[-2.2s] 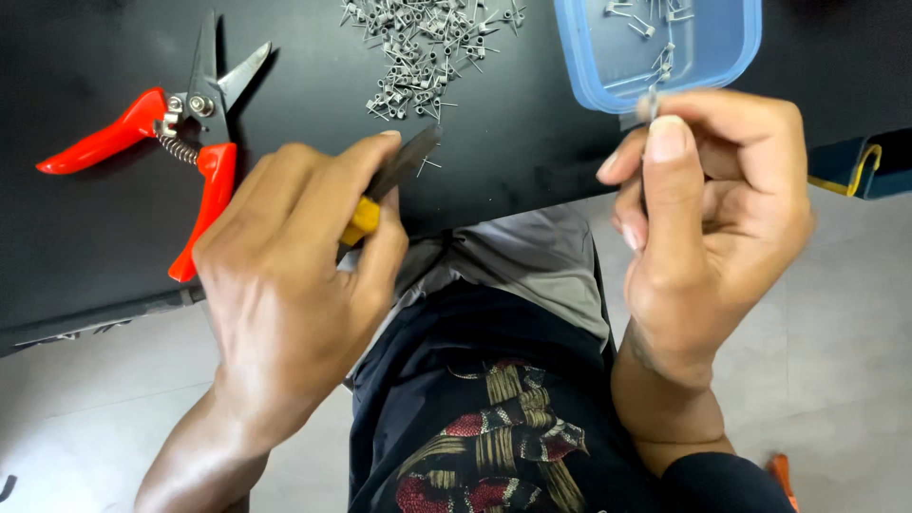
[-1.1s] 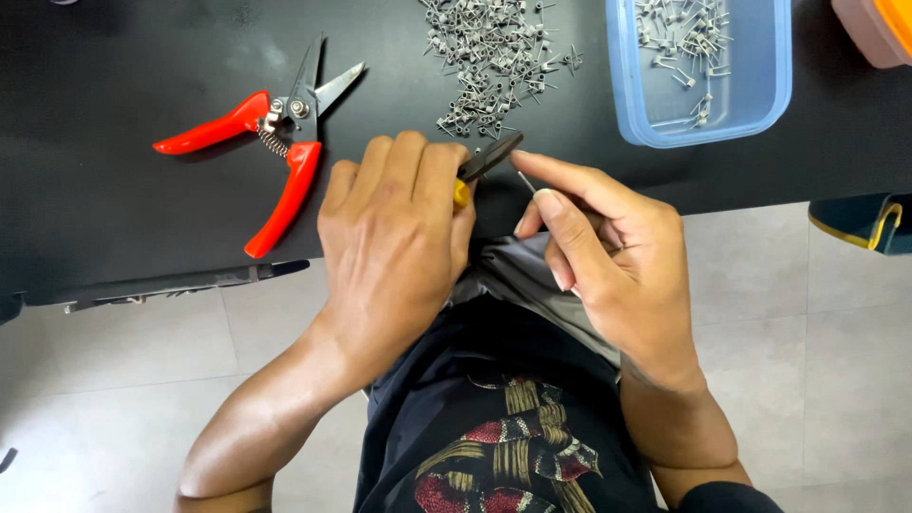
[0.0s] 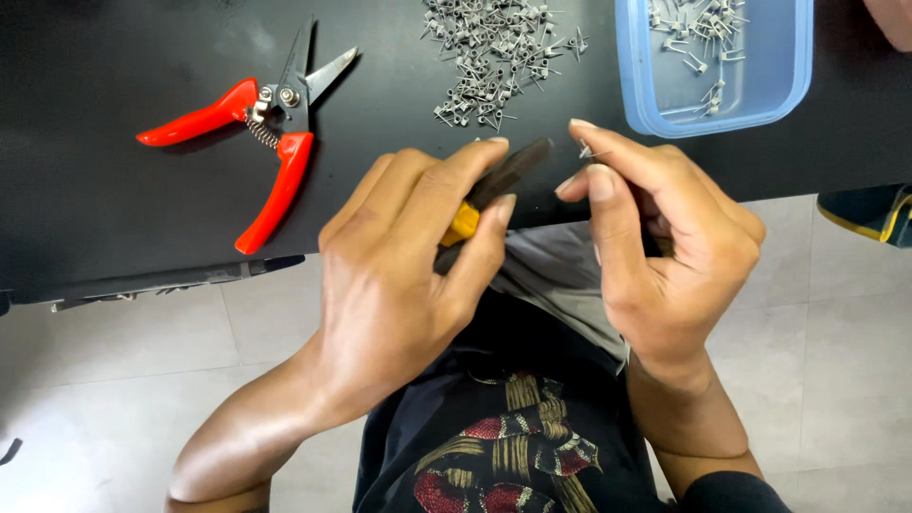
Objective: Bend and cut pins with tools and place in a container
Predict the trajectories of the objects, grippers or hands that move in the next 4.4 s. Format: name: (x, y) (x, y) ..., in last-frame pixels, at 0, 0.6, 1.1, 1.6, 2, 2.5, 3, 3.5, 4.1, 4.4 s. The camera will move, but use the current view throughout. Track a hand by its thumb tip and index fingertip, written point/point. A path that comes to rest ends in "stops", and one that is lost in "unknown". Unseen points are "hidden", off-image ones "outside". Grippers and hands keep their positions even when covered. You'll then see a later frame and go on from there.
yellow-handled pliers: (475, 204) (521, 230) (538, 250) (526, 262) (539, 259) (539, 283) (542, 255) (433, 174) (482, 202) (502, 225)
thin metal rod tool with black handle: (616, 192) (627, 216) (640, 223) (633, 254) (625, 254) (646, 250) (639, 220) (693, 148) (573, 232) (626, 212)
small coiled spring pin: (586, 151) (597, 180) (617, 193) (623, 214) (621, 223) (644, 223) (632, 219) (693, 87) hidden hidden
small coiled spring pin: hidden (478, 138) (478, 138) (478, 138) (478, 138) (478, 138) (478, 138) (478, 138) (539, 208) (586, 185)
left hand: (499, 203)/(503, 156) (508, 233)/(545, 167) (508, 247)/(549, 192) (513, 250)/(555, 200) (501, 245)/(557, 201) (503, 257)/(568, 222) (480, 236)/(557, 192) (443, 161)/(445, 153) (528, 199)/(526, 198) (516, 224)/(537, 164)
right hand: (596, 165)/(578, 136) (611, 183)/(613, 159) (634, 200)/(646, 187) (648, 225)/(635, 221) (654, 235)/(648, 229) (661, 217)/(630, 235) (649, 217)/(660, 213) (705, 149)/(702, 101) (548, 217)/(559, 212) (605, 188)/(599, 177)

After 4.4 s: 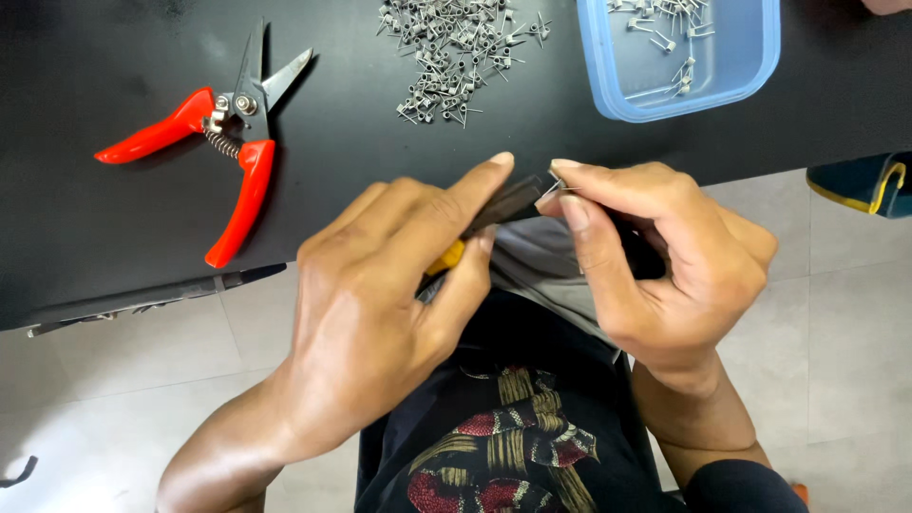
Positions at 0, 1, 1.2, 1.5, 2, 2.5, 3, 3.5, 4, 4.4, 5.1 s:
yellow-handled pliers: (470, 231) (473, 295) (482, 283) (496, 276) (498, 293) (497, 264) (370, 148) (413, 165) (381, 205) (428, 268) (460, 249)
thin metal rod tool with black handle: (598, 211) (601, 272) (588, 246) (588, 256) (606, 263) (593, 215) (676, 146) (561, 164) (498, 211) (527, 220) (578, 211)
small coiled spring pin: (557, 184) (588, 245) (583, 221) (586, 235) (602, 238) (586, 219) (683, 60) hidden hidden hidden hidden
small coiled spring pin: hidden hidden hidden hidden hidden hidden hidden hidden hidden (501, 185) (548, 189)
left hand: (485, 228)/(502, 167) (489, 279)/(525, 226) (477, 274)/(508, 218) (459, 258)/(513, 213) (471, 271)/(525, 229) (448, 242)/(511, 193) (375, 160)/(391, 104) (429, 172)/(420, 138) (424, 168)/(421, 164) (475, 219)/(469, 192) (465, 246)/(486, 183)
right hand: (575, 187)/(569, 176) (608, 239)/(598, 243) (608, 246)/(596, 222) (610, 249)/(610, 234) (618, 226)/(595, 248) (601, 219)/(622, 211) (692, 122)/(716, 69) (569, 167)/(549, 126) (506, 197)/(468, 155) (535, 199)/(513, 171) (557, 199)/(582, 179)

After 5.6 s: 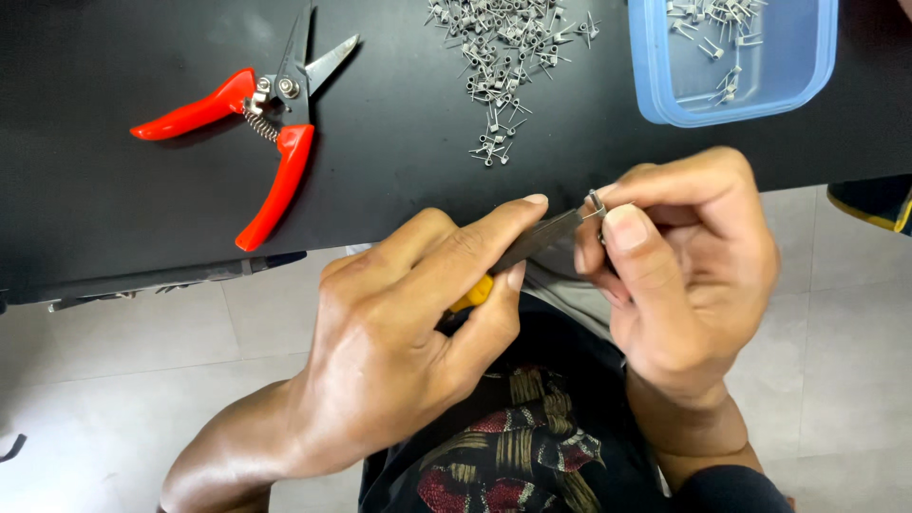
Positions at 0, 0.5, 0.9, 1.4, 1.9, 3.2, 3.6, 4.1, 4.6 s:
yellow-handled pliers: (500, 265) (498, 251) (547, 250) (540, 266) (554, 261) (429, 194) (461, 228) (454, 181) (458, 197)
thin metal rod tool with black handle: (604, 235) (636, 223) (626, 241) (652, 250) (671, 218) (540, 197) (554, 201) (561, 176) (556, 215)
small coiled spring pin: (598, 209) (632, 190) (623, 216) (647, 225) (659, 227) hidden hidden hidden hidden
small coiled spring pin: hidden hidden hidden hidden hidden (499, 161) (512, 177) (522, 152) (531, 198)
left hand: (510, 261)/(531, 205) (503, 253)/(524, 192) (516, 245)/(562, 190) (501, 239)/(568, 201) (499, 239)/(572, 191) (472, 164)/(472, 167) (479, 178)/(488, 179) (497, 157)/(496, 145) (522, 202)/(516, 222)
right hand: (621, 211)/(622, 202) (655, 215)/(634, 194) (649, 225)/(639, 219) (664, 209)/(638, 233) (691, 216)/(704, 216) (545, 197)/(513, 151) (544, 193)/(520, 163) (545, 177)/(536, 136) (562, 216)/(554, 175)

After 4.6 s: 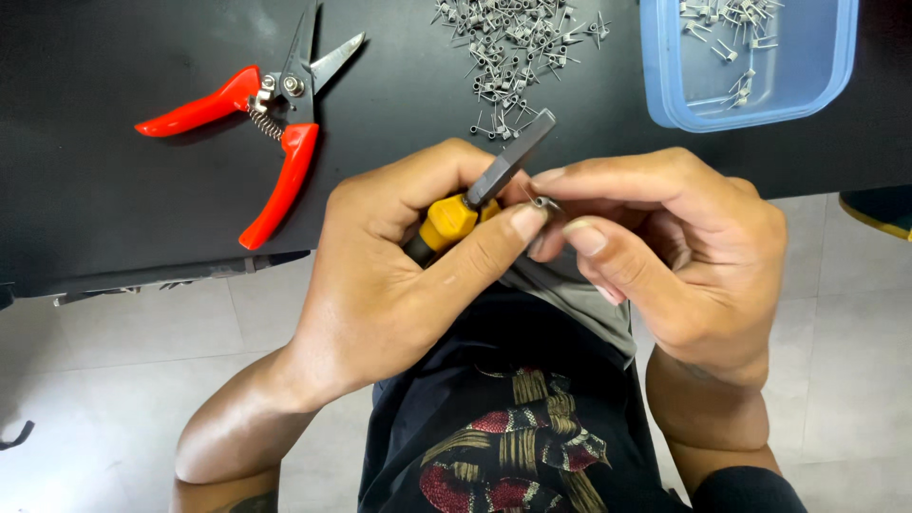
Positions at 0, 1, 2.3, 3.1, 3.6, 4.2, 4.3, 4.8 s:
yellow-handled pliers: (469, 202) (539, 247) (539, 256) (536, 250) (465, 230) (441, 176) (442, 198) (446, 218)
thin metal rod tool with black handle: (567, 221) (661, 217) (615, 246) (632, 204) (690, 204) (561, 203) (538, 219) (549, 235)
small coiled spring pin: (543, 204) (632, 191) (615, 223) (622, 209) (681, 195) hidden hidden hidden
small coiled spring pin: hidden (475, 167) (475, 167) (475, 167) (490, 174) (509, 182) (512, 183) (520, 206)
left hand: (534, 209)/(527, 229) (524, 240)/(564, 177) (496, 236)/(556, 195) (470, 225)/(549, 181) (463, 209)/(492, 162) (477, 159)/(467, 164) (496, 184)/(485, 185) (514, 208)/(496, 205)
right hand: (573, 223)/(565, 180) (642, 198)/(642, 175) (639, 228)/(635, 225) (640, 201)/(644, 200) (724, 180)/(717, 204) (569, 206)/(545, 162) (546, 225)/(532, 192) (534, 238)/(544, 194)

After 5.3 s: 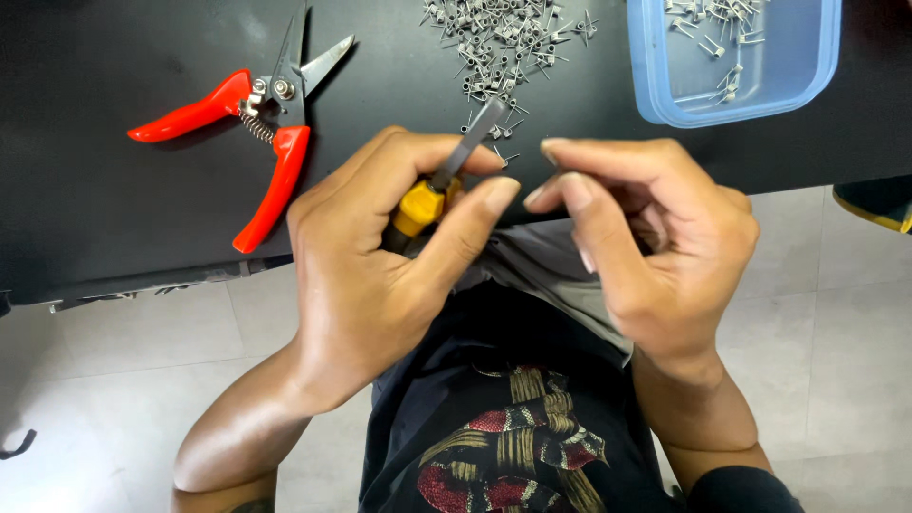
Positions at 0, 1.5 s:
yellow-handled pliers: (435, 188) (441, 295)
thin metal rod tool with black handle: (591, 182) (569, 292)
left hand: (495, 183)/(486, 168) (540, 282)/(520, 267)
right hand: (567, 178)/(555, 152) (577, 278)/(548, 238)

